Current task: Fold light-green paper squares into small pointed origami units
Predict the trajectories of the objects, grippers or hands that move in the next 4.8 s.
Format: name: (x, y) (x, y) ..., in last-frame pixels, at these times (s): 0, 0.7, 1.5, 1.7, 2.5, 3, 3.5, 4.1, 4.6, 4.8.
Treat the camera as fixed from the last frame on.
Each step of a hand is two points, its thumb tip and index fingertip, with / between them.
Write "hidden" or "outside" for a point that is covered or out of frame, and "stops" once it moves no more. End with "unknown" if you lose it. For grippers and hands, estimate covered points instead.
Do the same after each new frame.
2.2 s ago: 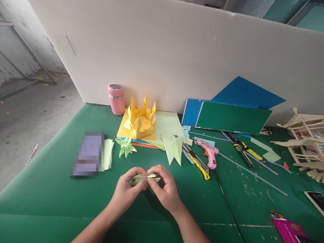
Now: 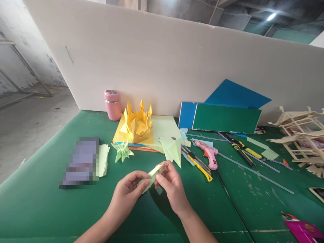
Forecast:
folded light-green origami unit: (153, 176) (147, 183) (146, 184) (147, 184) (146, 177) (146, 177) (145, 177) stops
left hand: (153, 180)/(149, 179) (150, 175)/(144, 182) (150, 175)/(144, 183) (151, 177)/(144, 184) (147, 174)/(143, 179) (148, 175)/(146, 174) (149, 175)/(148, 174) (148, 175)/(147, 173) (150, 182)/(148, 174) (148, 180)/(147, 173)
right hand: (155, 174)/(159, 173) (148, 178)/(149, 167) (147, 178)/(147, 177) (147, 179)/(147, 179) (150, 178)/(152, 176) (151, 180)/(146, 182) (149, 181)/(147, 186) (152, 178)/(151, 184) (153, 176)/(150, 183) (153, 176)/(150, 179)

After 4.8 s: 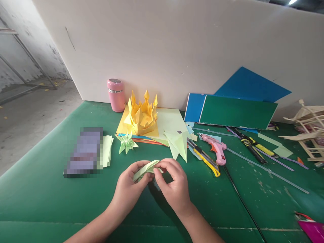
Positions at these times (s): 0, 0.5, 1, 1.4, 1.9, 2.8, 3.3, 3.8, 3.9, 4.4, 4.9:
left hand: (152, 172)/(152, 165) (152, 169)/(151, 162) (153, 167)/(152, 165) (149, 164)/(149, 167) (151, 166)/(149, 168) (148, 169)/(147, 171) (150, 171)/(146, 169) (151, 167)/(147, 167) (151, 167)/(147, 167) (152, 169)/(150, 169) (152, 170)/(151, 171)
right hand: (158, 168)/(154, 170) (156, 171)/(148, 170) (155, 171)/(151, 170) (154, 177)/(147, 175) (155, 175)/(151, 171) (152, 174)/(148, 174) (154, 173)/(149, 174) (151, 174)/(146, 170) (151, 173)/(146, 171) (153, 170)/(152, 176) (153, 171)/(152, 169)

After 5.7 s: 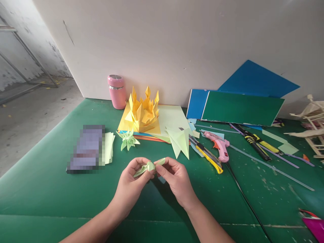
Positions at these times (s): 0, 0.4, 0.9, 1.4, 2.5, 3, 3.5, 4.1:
left hand: (156, 167)/(150, 166) (157, 171)/(151, 165) (157, 171)/(150, 169) (157, 169)/(149, 162) (155, 166)/(145, 159) (153, 164)/(143, 156) (153, 163)/(141, 158) (155, 167)/(146, 161)
right hand: (155, 165)/(154, 167) (155, 165)/(157, 169) (155, 172)/(152, 163) (158, 168)/(158, 170) (155, 167)/(157, 165) (154, 167)/(156, 167) (151, 169)/(155, 167) (155, 167)/(153, 169)

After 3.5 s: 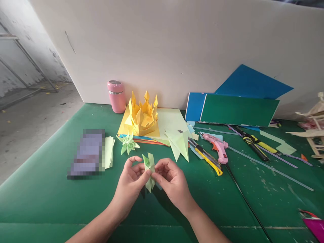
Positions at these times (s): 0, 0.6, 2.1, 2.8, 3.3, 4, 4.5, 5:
left hand: (153, 167)/(141, 162) (156, 171)/(146, 165) (153, 166)/(153, 166) (156, 171)/(150, 163) (155, 172)/(151, 166) (153, 168)/(153, 167) (150, 168)/(152, 167) (148, 171)/(150, 171)
right hand: (152, 172)/(156, 171) (155, 171)/(153, 173) (155, 171)/(156, 173) (154, 172)/(155, 172) (158, 171)/(156, 173) (160, 167)/(158, 171) (159, 169)/(156, 172) (158, 170)/(155, 173)

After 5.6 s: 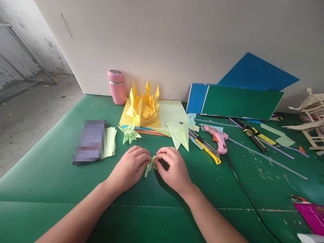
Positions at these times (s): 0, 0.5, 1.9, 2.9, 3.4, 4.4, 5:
folded light-green origami unit: (151, 163) (152, 163) (151, 169) (151, 166) (147, 150) (134, 134) (134, 134)
creased light-green paper square: (182, 134) (182, 134) (182, 134) (182, 134) (180, 135) (161, 140) (146, 165)
left hand: (148, 159)/(152, 165) (146, 163)/(150, 164) (147, 161)/(148, 168) (147, 163)/(147, 168) (141, 152)/(142, 155) (144, 144)/(142, 136) (147, 158)/(149, 154)
right hand: (158, 159)/(154, 163) (157, 160)/(154, 164) (156, 162)/(153, 168) (157, 164)/(155, 167) (170, 148)/(168, 141) (174, 154)/(166, 141) (161, 160)/(150, 159)

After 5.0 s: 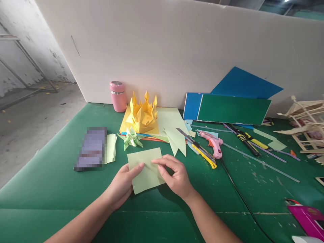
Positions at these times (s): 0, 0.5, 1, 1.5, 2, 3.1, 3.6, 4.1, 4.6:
creased light-green paper square: (146, 169) (146, 173) (148, 173) (151, 172) (152, 177) (153, 178) (152, 179) (154, 180) (154, 182)
left hand: (146, 163)/(149, 159) (146, 166)/(149, 162) (151, 171)/(153, 171) (152, 173)/(148, 173) (152, 175)/(150, 173) (148, 173)/(152, 173) (147, 174)/(150, 167) (147, 177)/(155, 179) (149, 178)/(154, 178)
right hand: (160, 165)/(150, 163) (156, 179)/(146, 172) (153, 174)/(147, 176) (155, 174)/(155, 180) (158, 168)/(159, 160) (158, 168)/(160, 167) (157, 169)/(158, 167) (162, 163)/(159, 166) (162, 163)/(162, 161)

